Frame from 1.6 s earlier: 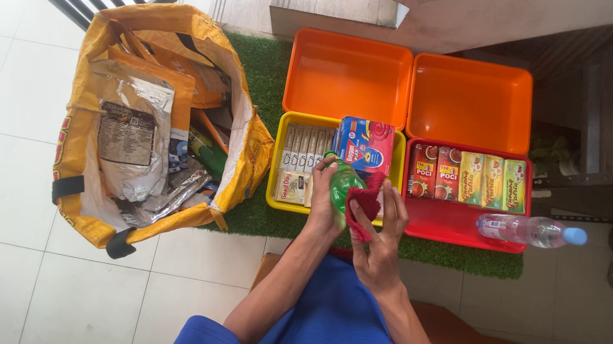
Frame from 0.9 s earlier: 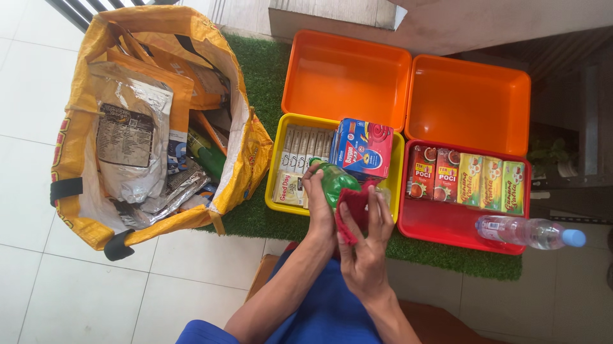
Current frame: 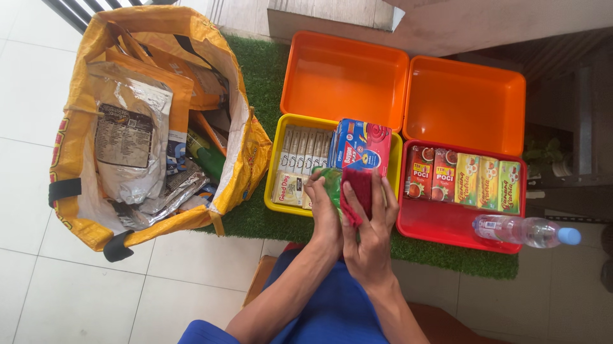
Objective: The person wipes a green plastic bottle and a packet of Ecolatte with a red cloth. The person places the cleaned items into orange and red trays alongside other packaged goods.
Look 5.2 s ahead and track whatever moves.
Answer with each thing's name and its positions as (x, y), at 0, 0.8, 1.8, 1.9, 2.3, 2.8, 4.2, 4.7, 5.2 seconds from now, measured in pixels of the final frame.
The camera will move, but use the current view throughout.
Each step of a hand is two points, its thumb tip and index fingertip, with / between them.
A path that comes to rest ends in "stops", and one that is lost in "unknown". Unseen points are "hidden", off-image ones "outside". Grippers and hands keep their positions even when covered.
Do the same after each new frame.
green plastic bottle with yellow label: (333, 185) (334, 185) (337, 183) (343, 182) (335, 180) (337, 178) (424, 195) (502, 209) (527, 214)
red cloth: (356, 194) (363, 192) (365, 193) (373, 187) (357, 200) (354, 205) (432, 254) (491, 270) (510, 265)
left hand: (318, 179)/(322, 172) (311, 180)/(317, 173) (320, 168)/(339, 167) (326, 169)/(338, 165) (316, 171)/(331, 161) (316, 172)/(340, 166) (435, 218)/(410, 174) (502, 218)/(491, 188) (520, 225)/(525, 198)
right hand: (345, 214)/(346, 187) (351, 211)/(359, 183) (353, 212)/(361, 183) (361, 204)/(372, 176) (345, 218)/(352, 191) (343, 223)/(345, 196) (399, 244)/(431, 224) (454, 244)/(473, 225) (478, 239)/(494, 222)

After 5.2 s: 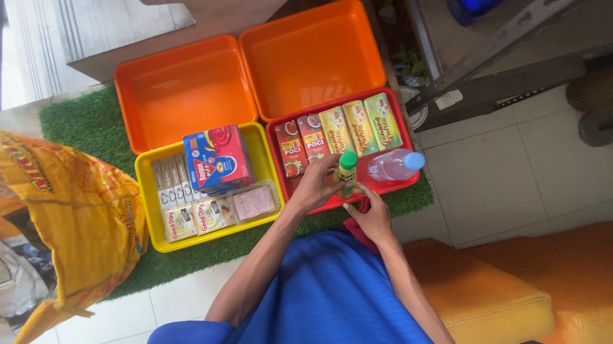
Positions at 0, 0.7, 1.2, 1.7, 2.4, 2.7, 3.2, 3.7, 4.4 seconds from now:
green plastic bottle with yellow label: (347, 175) (358, 172) (358, 172) (358, 174) (335, 188) stops
red cloth: (358, 227) (366, 223) (367, 223) (370, 224) (294, 237) (252, 235) (254, 229) (167, 231) (167, 231)
orange and silver Ecolatte packets: (17, 282) (17, 282) (17, 282) (17, 282) (17, 282) (17, 282) (17, 282) (17, 282) (6, 245)
left hand: (351, 186)/(349, 156) (364, 184)/(365, 161) (358, 186)/(363, 158) (357, 190)/(358, 156) (289, 243)/(285, 226) (228, 245)/(224, 231) (110, 302)/(129, 279) outside outside
right hand: (344, 205)/(357, 181) (354, 201)/(363, 181) (354, 199)/(365, 181) (356, 201)/(366, 180) (287, 230)/(283, 221) (258, 216)/(256, 211) (254, 208)/(256, 190) outside/(1, 213) outside

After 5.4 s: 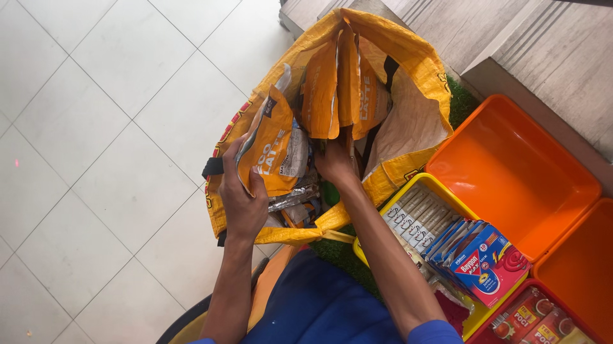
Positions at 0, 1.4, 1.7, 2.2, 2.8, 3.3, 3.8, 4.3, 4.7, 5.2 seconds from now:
green plastic bottle with yellow label: hidden (372, 228) (383, 261) (346, 273) (369, 289) (414, 332) (425, 342) (418, 327) (414, 308) (407, 313)
red cloth: (453, 308) (453, 308) (453, 308) (426, 324) outside outside outside outside outside outside
orange and silver Ecolatte packets: (271, 143) (284, 143) stops
left hand: (254, 168)/(242, 137) (336, 299)/(343, 252) (379, 326)/(399, 293) (382, 327)/(391, 313) outside outside outside outside outside outside
right hand: (318, 149)/(326, 125) (374, 299)/(387, 266) (437, 321)/(438, 285) (428, 331)/(455, 332) outside outside outside outside outside outside

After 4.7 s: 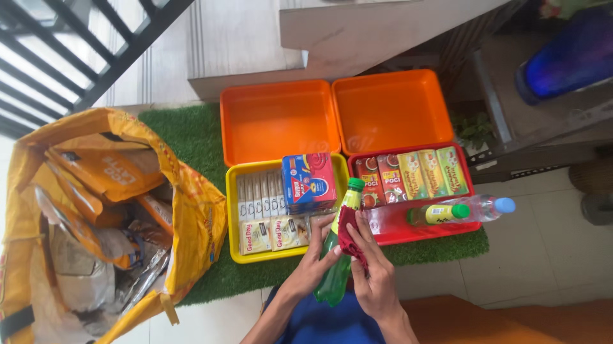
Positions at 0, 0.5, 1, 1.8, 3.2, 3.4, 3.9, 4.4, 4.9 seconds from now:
green plastic bottle with yellow label: (341, 243) (340, 249) (348, 232) (380, 261) (387, 303) (369, 281) (373, 299) (378, 312) (373, 306)
red cloth: (351, 234) (360, 220) (362, 222) (403, 255) (419, 291) (385, 320) (389, 308) (400, 299) (395, 312)
left hand: (341, 247)/(336, 215) (342, 252)/(340, 221) (343, 232)/(348, 205) (377, 267)/(380, 230) (382, 294)/(393, 272) (355, 273)/(365, 249) (364, 291)/(369, 260) (379, 311)/(377, 271) (371, 300)/(374, 269)
right hand: (353, 256)/(351, 225) (360, 239)/(360, 212) (362, 244)/(366, 213) (401, 276)/(404, 244) (417, 301)/(419, 269) (387, 336)/(387, 302) (390, 323)/(391, 290) (399, 312)/(400, 280) (394, 322)/(396, 289)

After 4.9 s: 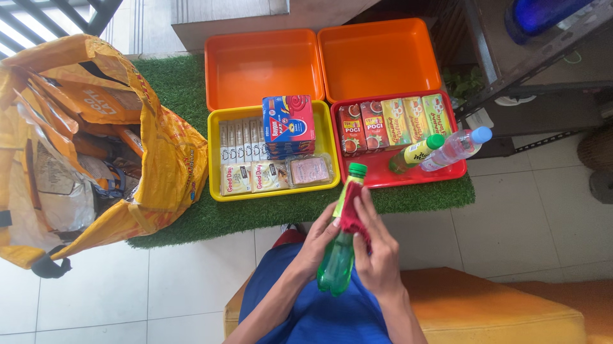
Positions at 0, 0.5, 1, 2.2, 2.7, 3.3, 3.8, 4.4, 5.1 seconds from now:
green plastic bottle with yellow label: (342, 230) (333, 225) (335, 231) (330, 252) (315, 273) (315, 271) (312, 264) (315, 253) (322, 244)
red cloth: (353, 213) (339, 238) (344, 235) (368, 224) (362, 228) (358, 218) (354, 218) (353, 215) (370, 198)
left hand: (339, 220)/(346, 199) (325, 210)/(336, 193) (325, 216)/(336, 196) (334, 259)/(346, 225) (324, 249)/(345, 234) (317, 240)/(342, 231) (320, 251)/(334, 226) (320, 251)/(331, 220) (307, 216)/(335, 207)
right hand: (356, 229)/(358, 197) (343, 254)/(341, 222) (346, 251)/(349, 219) (361, 220)/(362, 213) (356, 223)/(357, 216) (357, 210)/(355, 205) (352, 208)/(357, 210) (350, 204)/(355, 209) (388, 202)/(374, 173)

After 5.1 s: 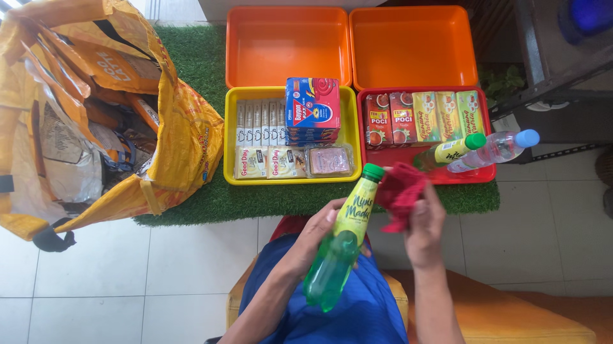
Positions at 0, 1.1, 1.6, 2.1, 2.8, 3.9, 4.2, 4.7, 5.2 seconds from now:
green plastic bottle with yellow label: (345, 239) (329, 192) (336, 209) (336, 203) (322, 191) (335, 199) (327, 191) (333, 199) (317, 176)
red cloth: (400, 196) (333, 241) (342, 214) (346, 216) (334, 239) (343, 209) (338, 209) (341, 205) (329, 237)
left hand: (333, 209)/(360, 202) (313, 173)/(322, 159) (329, 188)/(332, 170) (317, 185)/(325, 167) (301, 180)/(305, 158) (339, 206)/(323, 169) (328, 197)/(314, 161) (322, 201)/(323, 171) (307, 181)/(301, 155)
right hand: (422, 202)/(405, 170) (331, 267)/(340, 218) (343, 235)/(355, 190) (346, 233)/(357, 188) (336, 256)/(343, 209) (350, 222)/(353, 181) (343, 222)/(348, 181) (347, 220)/(354, 178) (329, 254)/(340, 212)

